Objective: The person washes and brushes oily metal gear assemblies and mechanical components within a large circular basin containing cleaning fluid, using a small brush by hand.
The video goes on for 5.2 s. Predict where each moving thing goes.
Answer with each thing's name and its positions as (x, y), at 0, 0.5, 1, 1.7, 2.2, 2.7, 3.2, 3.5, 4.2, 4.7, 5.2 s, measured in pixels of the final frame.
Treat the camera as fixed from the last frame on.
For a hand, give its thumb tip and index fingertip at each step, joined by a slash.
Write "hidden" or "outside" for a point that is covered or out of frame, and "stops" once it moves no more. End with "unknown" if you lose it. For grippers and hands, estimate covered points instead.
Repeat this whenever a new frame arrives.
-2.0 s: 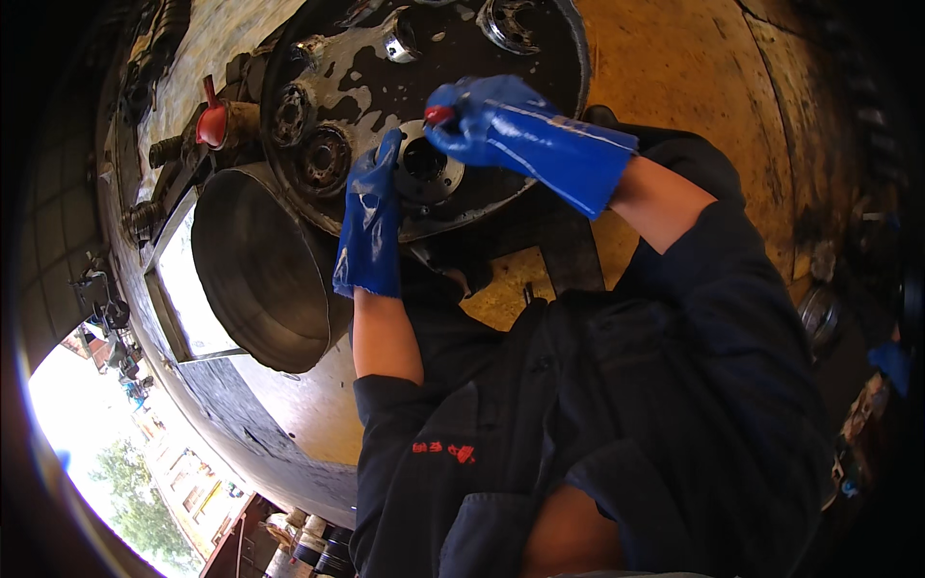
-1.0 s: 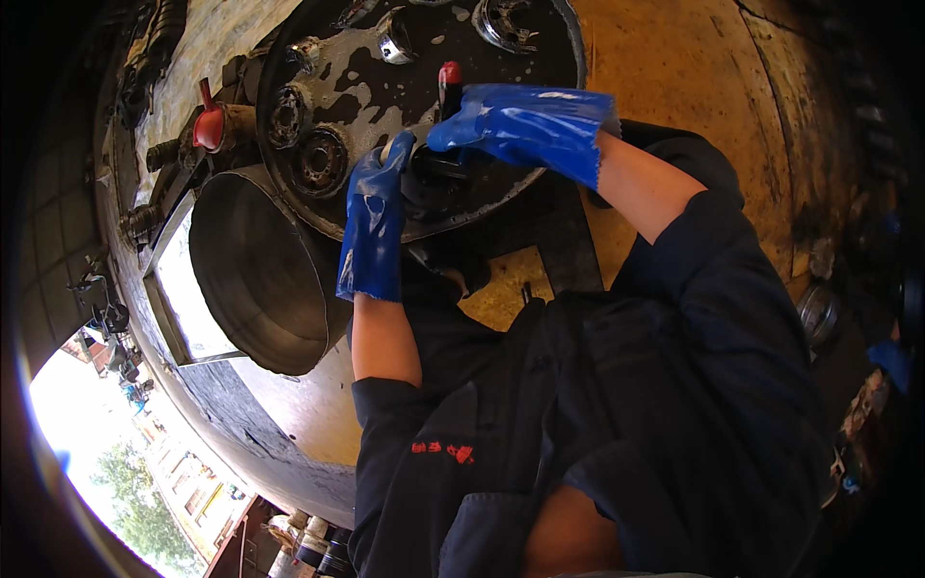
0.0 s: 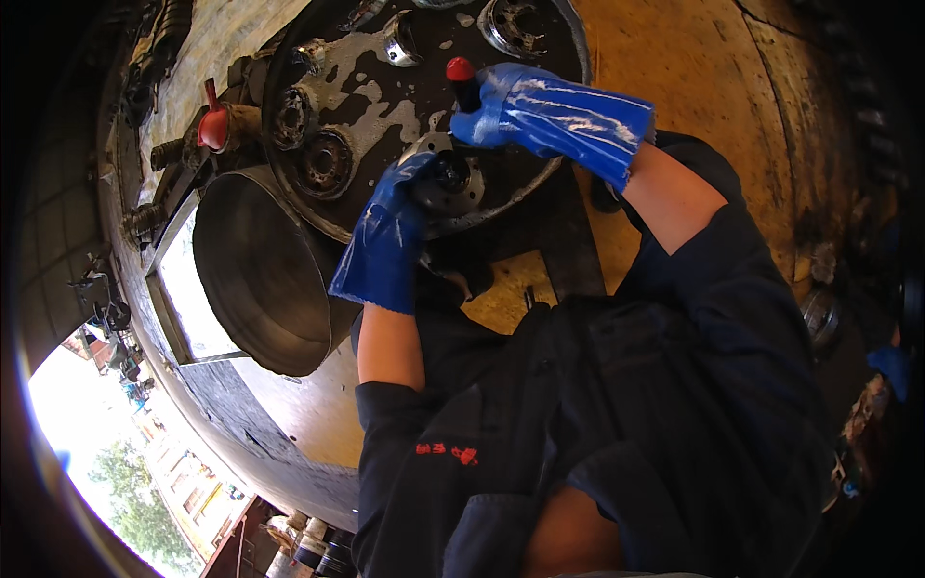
small brush with red-tipped black handle: (470, 104) (451, 101) (484, 104) (451, 79) (451, 68) (457, 97) (521, 117) (532, 109) (540, 103) (547, 106) (525, 112)
round metal gear assembly with holes: (441, 176) (413, 148) (448, 149) (429, 161) (447, 157) (444, 163) (449, 164) (431, 150) (405, 146) (375, 156) (371, 163)
left hand: (435, 178)/(433, 155) (423, 141)/(397, 125) (488, 159)/(460, 134) (427, 157)/(406, 145) (456, 158)/(445, 154) (445, 164)/(436, 166) (439, 167)/(448, 165) (420, 155)/(431, 146) (395, 151)/(402, 137) (364, 164)/(379, 136) (356, 176)/(367, 154)
right hand: (466, 124)/(484, 126) (442, 118)/(451, 98) (484, 122)/(497, 111) (469, 96)/(480, 93) (462, 90)/(465, 72) (463, 112)/(468, 106) (511, 118)/(516, 109) (511, 112)/(524, 104) (519, 105)/(526, 96) (530, 104)/(544, 110) (510, 112)/(524, 111)

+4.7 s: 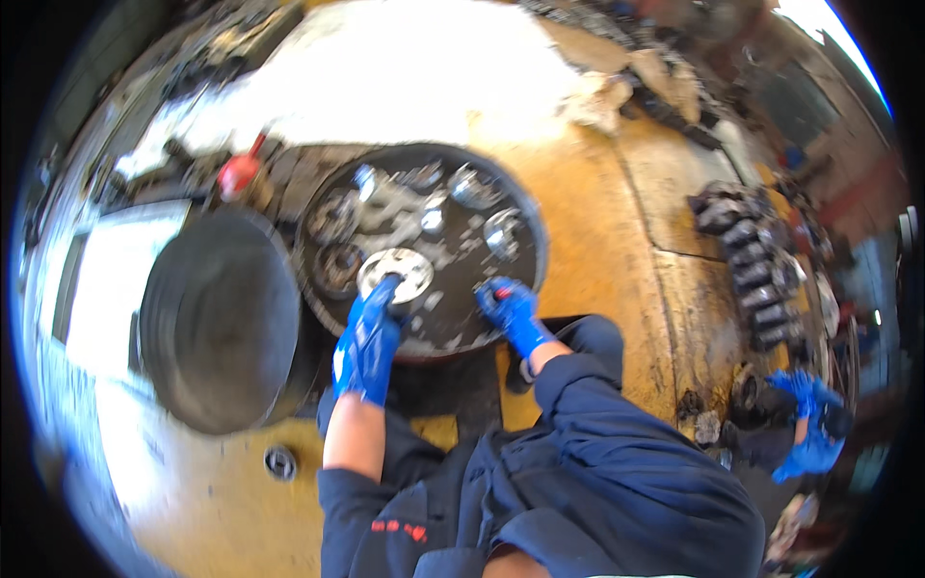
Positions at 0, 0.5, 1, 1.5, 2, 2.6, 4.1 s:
small brush with red-tipped black handle: (494, 295) (480, 295) (480, 294) (480, 295) (492, 290) (497, 289) (506, 274)
round metal gear assembly with holes: (395, 277) (379, 284) (384, 285) (389, 287) (396, 279) (391, 283) (232, 493)
left hand: (391, 277)/(399, 267) (369, 286)/(375, 278) (374, 285)/(378, 277) (383, 288)/(387, 278) (390, 286)/(395, 276) (393, 297)/(402, 283) (232, 498)/(225, 488)
right hand: (483, 291)/(491, 298) (472, 292)/(479, 295) (471, 293)/(478, 295) (472, 291)/(476, 290) (479, 289)/(481, 286) (480, 292)/(483, 282) (487, 280)/(487, 275)

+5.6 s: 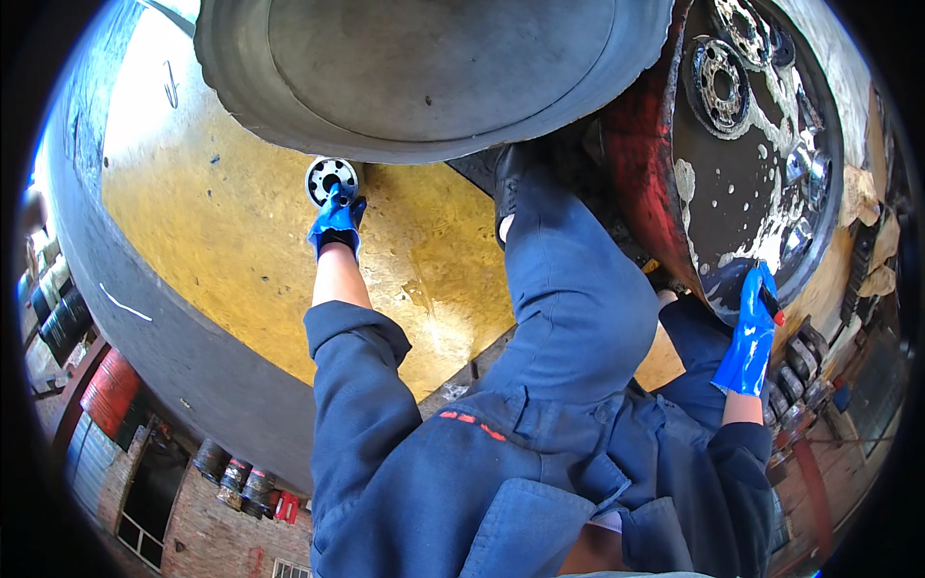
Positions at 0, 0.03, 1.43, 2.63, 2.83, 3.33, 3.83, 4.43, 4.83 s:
small brush with red-tipped black handle: (767, 299) (768, 307) (761, 262) (757, 246) (753, 232) (760, 231) (780, 206) (767, 200) (769, 193)
dark oily round metal gear assembly: (718, 87) (718, 87) (719, 85) (706, 100) (715, 122) (734, 189) (707, 165) (738, 182) (733, 179)
left hand: (325, 191)/(337, 193) (327, 188)/(340, 192) (692, 65)/outside (689, 64)/(658, 41) (698, 91)/(680, 73) (722, 173)/(711, 133) (694, 153)/(694, 115) (712, 168)/(717, 127) (716, 168)/(722, 128)
right hand: (751, 269)/(756, 257) (751, 272)/(756, 260) (757, 270)/(756, 256) (760, 250)/(752, 245) (754, 241)/(745, 232) (757, 235)/(746, 229) (788, 208)/(777, 199) (759, 174)/(749, 180) (765, 192)/(755, 196)

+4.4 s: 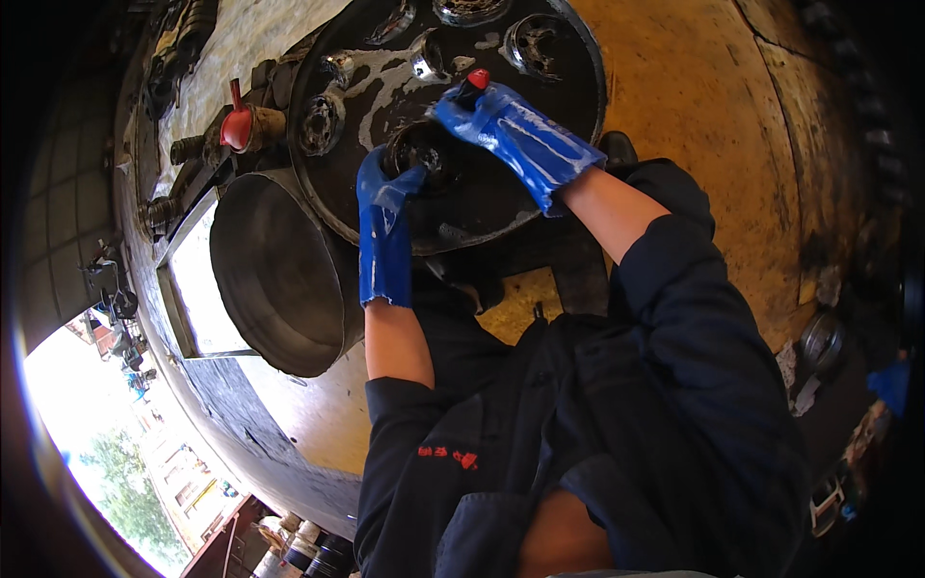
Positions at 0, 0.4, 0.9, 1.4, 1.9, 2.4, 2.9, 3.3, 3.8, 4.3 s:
small brush with red-tipped black handle: (461, 101) (437, 117) (456, 176) (447, 131) (499, 124) (442, 140) (481, 144) (451, 178) (478, 125) (452, 149)
dark oily round metal gear assembly: (423, 156) (414, 167) (420, 161) (421, 166) (422, 160) (412, 171) (416, 161) stops
left hand: (412, 180)/(390, 160) (412, 175)/(390, 156) (394, 145)/(396, 151) (408, 140)/(388, 145) (401, 141)/(390, 145) (396, 147)/(388, 150) (392, 145)/(392, 151) (397, 142)/(394, 147) (390, 140)/(394, 145) (362, 146)/(389, 144)
right hand: (420, 128)/(431, 134) (430, 126)/(439, 134) (449, 175)/(434, 158) (447, 150)/(444, 148) (505, 132)/(499, 139) (437, 153)/(437, 156) (487, 153)/(465, 137) (442, 177)/(432, 161) (463, 152)/(468, 142) (433, 168)/(427, 166)

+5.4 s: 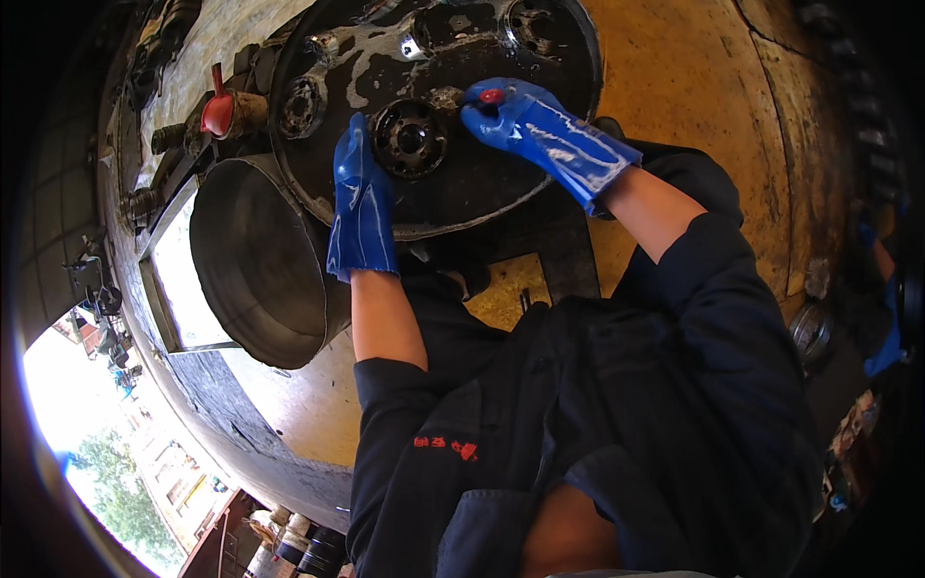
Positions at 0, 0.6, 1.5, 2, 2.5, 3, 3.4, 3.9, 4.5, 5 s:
small brush with red-tipped black handle: (473, 100) (474, 89) (467, 66) (453, 175) (469, 64) (479, 104) (500, 90) (439, 134) (457, 110) (467, 119)
dark oily round metal gear assembly: (409, 139) (418, 130) (425, 127) (414, 136) (418, 136) (397, 138) (407, 140) (404, 152) (411, 146) (414, 146)
left hand: (356, 117)/(376, 115) (346, 118)/(387, 114) (347, 117)/(384, 117) (350, 114)/(384, 113) (399, 129)/(391, 121) (371, 138)/(377, 125) (393, 144)/(396, 125) (399, 126)/(393, 129) stops
right hand: (469, 111)/(470, 96) (438, 101)/(443, 109) (446, 80)/(447, 84) (449, 178)/(431, 168) (454, 80)/(448, 78) (447, 111)/(447, 118) (479, 97)/(479, 106) (440, 142)/(436, 131) (448, 127)/(453, 127) (465, 121)/(450, 108)

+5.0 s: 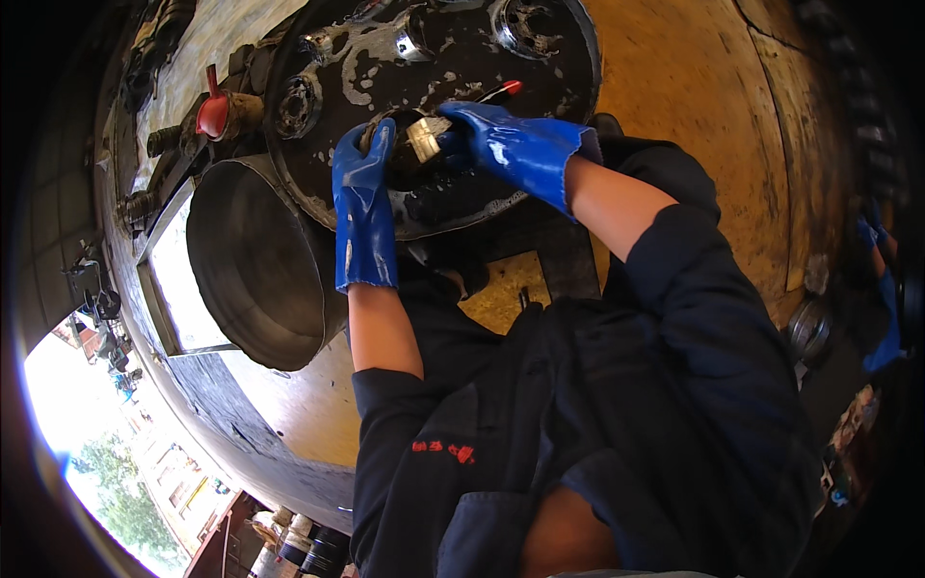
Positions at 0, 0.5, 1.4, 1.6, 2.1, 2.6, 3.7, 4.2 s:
small brush with red-tipped black handle: (460, 118) (442, 154) (439, 123) (469, 87) (415, 124) (415, 118) (460, 81) (403, 121)
dark oily round metal gear assembly: (406, 147) (402, 151) (402, 161) (401, 163) (396, 162) (397, 160) (405, 141) (386, 165)
left hand: (392, 123)/(384, 124) (376, 127)/(377, 133) (395, 135)/(394, 140) (408, 145)/(394, 132) (416, 134)/(385, 108) (384, 118)/(385, 103) (410, 162)/(386, 119) (397, 175)/(372, 138)
right hand: (458, 121)/(442, 107) (455, 165)/(420, 140) (433, 141)/(436, 134) (465, 106)/(474, 107) (411, 117)/(426, 120) (398, 125)/(412, 122) (450, 80)/(466, 74) (391, 126)/(407, 129)

